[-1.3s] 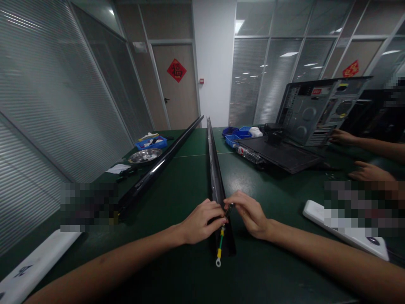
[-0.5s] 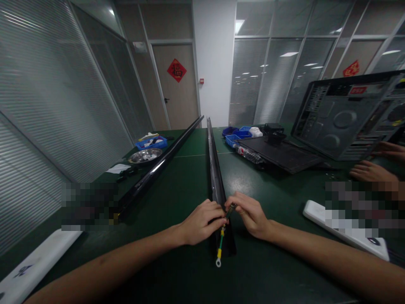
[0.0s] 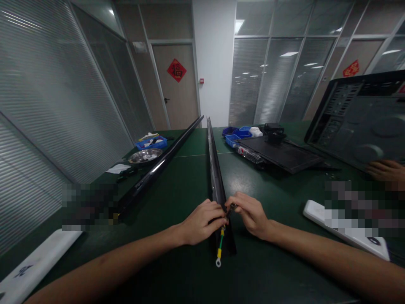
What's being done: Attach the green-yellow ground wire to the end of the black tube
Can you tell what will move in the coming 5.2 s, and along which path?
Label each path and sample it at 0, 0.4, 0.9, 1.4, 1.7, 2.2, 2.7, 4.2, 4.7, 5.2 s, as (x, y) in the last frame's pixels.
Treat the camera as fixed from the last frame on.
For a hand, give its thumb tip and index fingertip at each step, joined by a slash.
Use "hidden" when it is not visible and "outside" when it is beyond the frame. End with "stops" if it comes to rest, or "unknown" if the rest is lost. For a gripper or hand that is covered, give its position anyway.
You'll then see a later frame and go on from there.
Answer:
green-yellow ground wire: (221, 242) (223, 249) stops
small metal wrench: (230, 209) (234, 216) (234, 217) (235, 217) (233, 217) (232, 216) (233, 217) stops
left hand: (227, 221)/(226, 227) (229, 227)/(229, 232) stops
right hand: (238, 210)/(226, 209) (241, 218)/(229, 214) (240, 220)/(231, 218) (240, 220)/(229, 216) (240, 218)/(227, 214) (239, 217)/(227, 212) (238, 219)/(228, 214) (239, 221)/(231, 217) (238, 219)/(228, 215) (238, 225)/(231, 218)

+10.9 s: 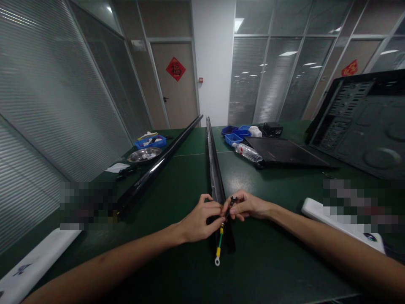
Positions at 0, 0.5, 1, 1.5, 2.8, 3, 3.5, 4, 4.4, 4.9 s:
right hand: (230, 214)/(224, 213) (230, 206)/(224, 205) stops

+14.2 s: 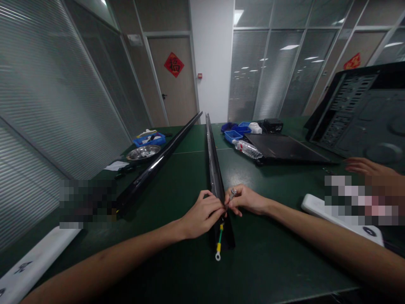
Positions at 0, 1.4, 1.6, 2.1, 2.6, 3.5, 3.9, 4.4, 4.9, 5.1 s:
right hand: (227, 207)/(226, 204) (227, 201)/(224, 206) stops

